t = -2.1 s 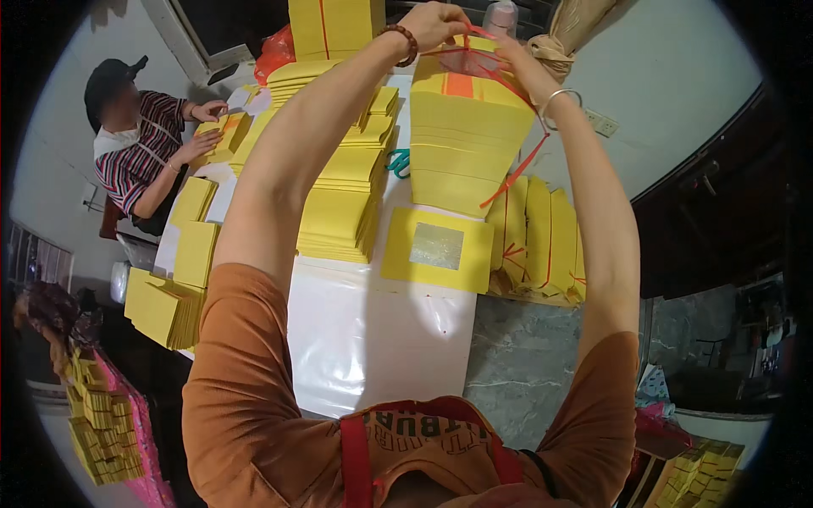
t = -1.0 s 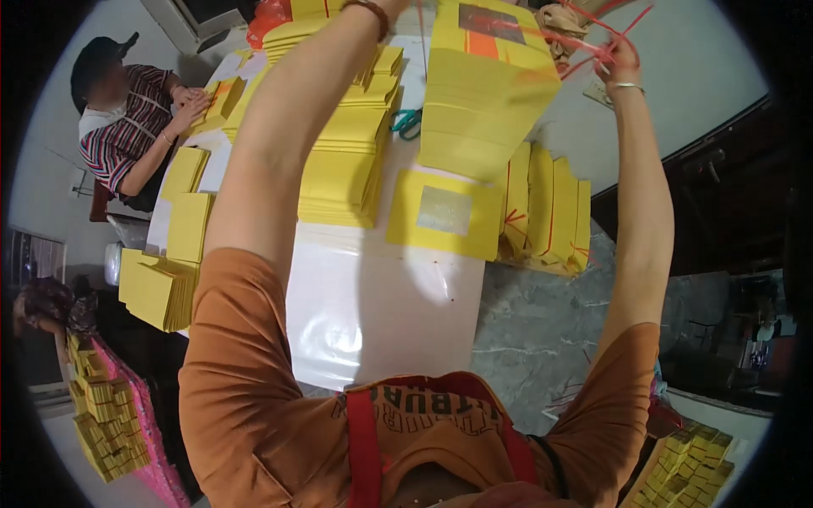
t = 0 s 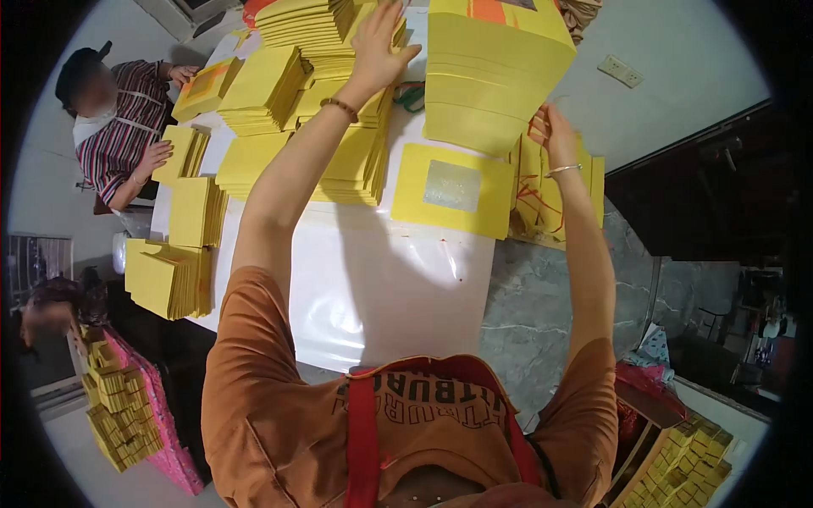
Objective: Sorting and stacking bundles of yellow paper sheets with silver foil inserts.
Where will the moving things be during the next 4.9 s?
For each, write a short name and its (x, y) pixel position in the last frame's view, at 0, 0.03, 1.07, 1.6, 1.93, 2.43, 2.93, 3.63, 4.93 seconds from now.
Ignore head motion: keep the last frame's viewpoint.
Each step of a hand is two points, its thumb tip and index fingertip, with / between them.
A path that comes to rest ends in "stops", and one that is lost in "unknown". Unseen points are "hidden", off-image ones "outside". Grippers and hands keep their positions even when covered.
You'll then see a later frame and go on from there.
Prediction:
red plastic string: (539, 190) (325, 53) stops
left hand: (413, 43)/(398, 9) (414, 43)/(397, 4) (444, 100)/(424, 55) (441, 92)/(420, 53) (441, 92)/(422, 53) stops
right hand: (543, 104)/(535, 99) (544, 106)/(533, 102) (524, 106)/(515, 117) (532, 95)/(516, 110) (532, 95)/(514, 109) (482, 103)/(501, 92) (476, 104)/(512, 88) (478, 104)/(524, 88) (471, 87)/(439, 62)

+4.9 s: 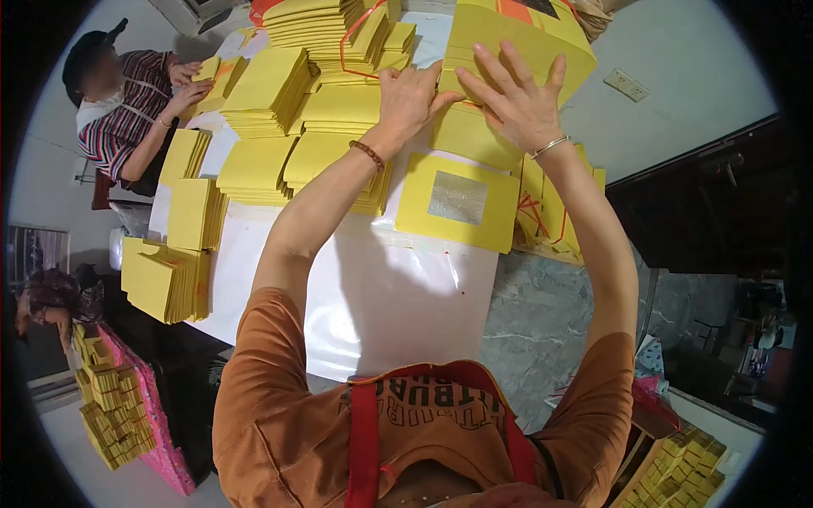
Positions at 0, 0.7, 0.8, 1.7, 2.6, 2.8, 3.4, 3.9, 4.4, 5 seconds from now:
red plastic string: (343, 48) (343, 48) (343, 48) outside (368, 337) (368, 337) (368, 337) (368, 337) (382, 314) (478, 78)
thick stack of yellow foil paper: (518, 48) (525, 41) (527, 40) (518, 44) (515, 3) (571, 72) (433, 333) (423, 324) stops
left hand: (461, 98)/(442, 67) (476, 99)/(494, 42) (476, 97)/(497, 43) outside outside outside (391, 341)/(390, 282) (381, 350)/(371, 292) (367, 271)/(378, 246) outside
right hand: (488, 99)/(459, 72) (495, 96)/(483, 68) (494, 94)/(489, 70) (578, 113)/(522, 89) (608, 32)/(558, 15) (622, 153)/(597, 130) (466, 332)/(450, 312) (456, 327)/(454, 311) (515, 270)/(527, 251) (517, 135)/(497, 142)

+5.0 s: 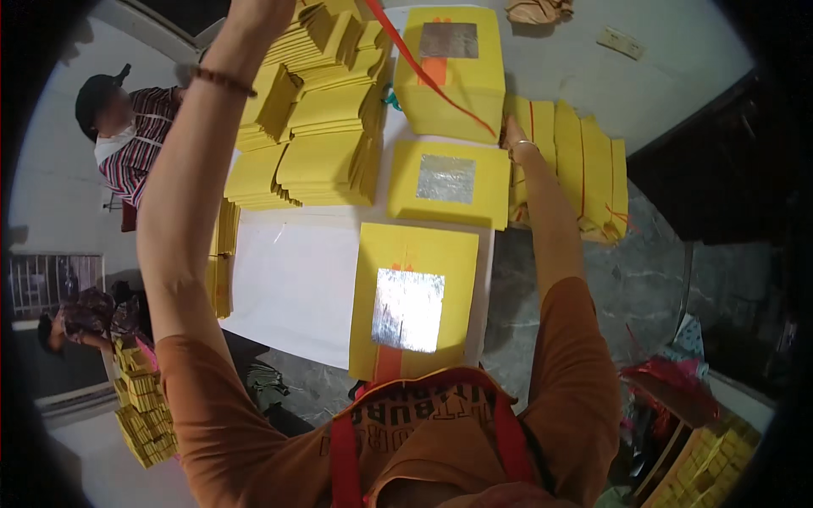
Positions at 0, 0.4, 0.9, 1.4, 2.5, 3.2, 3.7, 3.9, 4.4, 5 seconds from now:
red plastic string: (406, 53) (358, 62) (597, 65) (506, 3) (453, 39) (381, 106) (381, 106) (381, 106) (381, 106) hidden
thick stack of yellow foil paper: (412, 305) (412, 305) (412, 305) (412, 305) (412, 305) (412, 305) (415, 299) (421, 291) (421, 322) (422, 316)
right hand: (508, 109)/(491, 120) (523, 84)/(516, 82) (468, 2)/(469, 6) outside (520, 74)/(520, 90) (575, 267)/(572, 267) (490, 288)/(469, 270) (485, 298)/(468, 274) (475, 346)/(454, 295) (521, 327)/(504, 274)

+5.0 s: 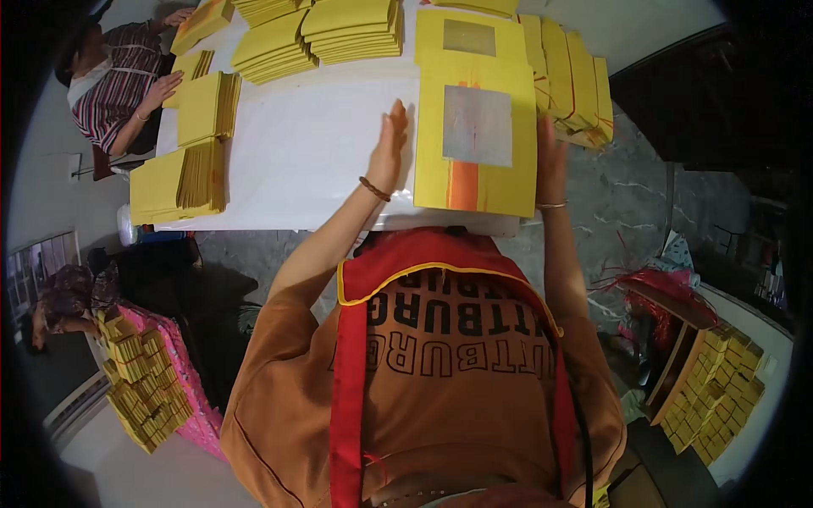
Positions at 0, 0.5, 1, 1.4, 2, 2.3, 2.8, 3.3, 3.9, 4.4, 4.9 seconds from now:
thin sheaf of yellow foil paper: hidden hidden (477, 145) (477, 142) (481, 139) (480, 140) (483, 137) (486, 162) (485, 138) (480, 134) (478, 134)
left hand: (390, 118)/(402, 107) (447, 181)/(445, 133) (448, 197)/(445, 188) (440, 184)/(440, 184) (434, 182)/(449, 160) (419, 156)/(444, 140) (433, 143)/(428, 145) (427, 172)/(430, 162) (427, 151)/(428, 140) (428, 141)/(426, 125) (423, 134)/(418, 110)
right hand: (576, 136)/(546, 101) (515, 183)/(506, 149) (501, 186)/(494, 177) (515, 180)/(499, 179) (512, 176)/(500, 161) (515, 177)/(507, 158) (519, 171)/(516, 154) (519, 197)/(523, 182) (527, 173)/(536, 148) (521, 162)/(526, 148) (520, 156)/(523, 150)

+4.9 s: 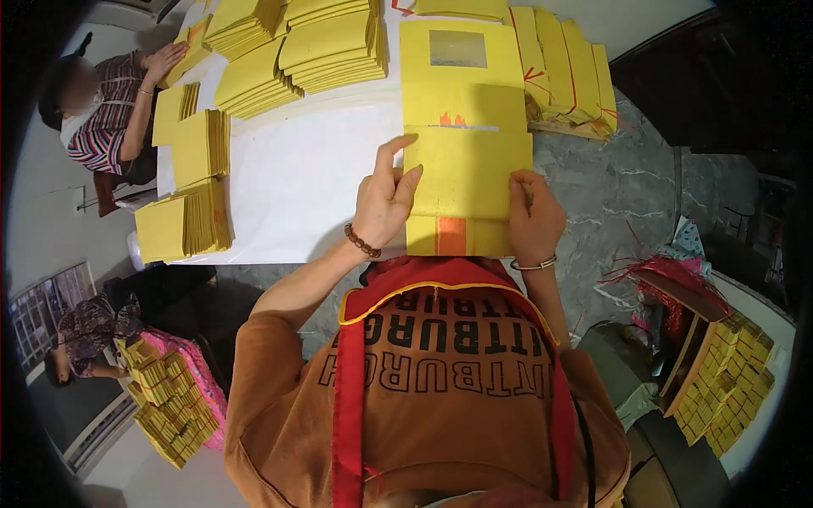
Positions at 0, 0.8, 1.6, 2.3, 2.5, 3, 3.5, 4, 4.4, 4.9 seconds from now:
thin sheaf of yellow foil paper: (467, 174) (469, 174) (419, 136) (346, 144) stops
left hand: (413, 170)/(406, 144) (476, 214)/(494, 166) (400, 164)/(417, 123) (373, 157)/(374, 140) (439, 253)/(452, 224) (437, 222)/(438, 218) (435, 217)/(434, 218) (438, 213)/(436, 217) (406, 199)/(439, 182) (424, 185)/(415, 188)
right hand: (516, 184)/(519, 177) (468, 243)/(476, 207) (582, 214)/(591, 174) (499, 223)/(482, 212) (498, 223)/(481, 213) (514, 223)/(495, 210) (520, 232)/(495, 199) (512, 244)/(496, 200) (509, 219)/(500, 205) (506, 223)/(502, 205)

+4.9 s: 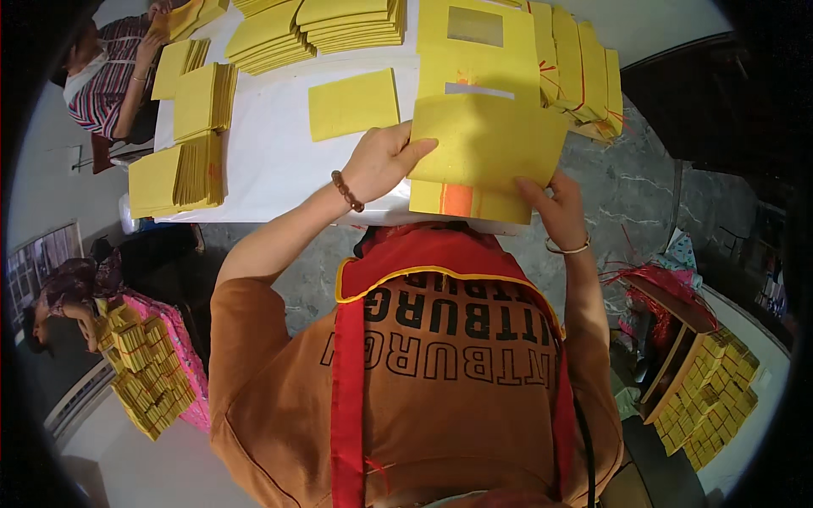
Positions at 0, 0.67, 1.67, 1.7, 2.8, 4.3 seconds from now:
thin sheaf of yellow foil paper: (486, 144) (477, 141) (477, 146) (477, 145) (352, 103) (354, 102)
left hand: (433, 145)/(423, 150) (437, 138)/(426, 128) (469, 222)/(482, 174) (468, 217)/(480, 172) (367, 129)/(369, 99) (445, 187)/(445, 185)
right hand: (512, 195)/(509, 177) (515, 165)/(518, 148) (477, 217)/(489, 175) (478, 217)/(490, 175) (525, 189)/(521, 160) (518, 179)/(507, 177)

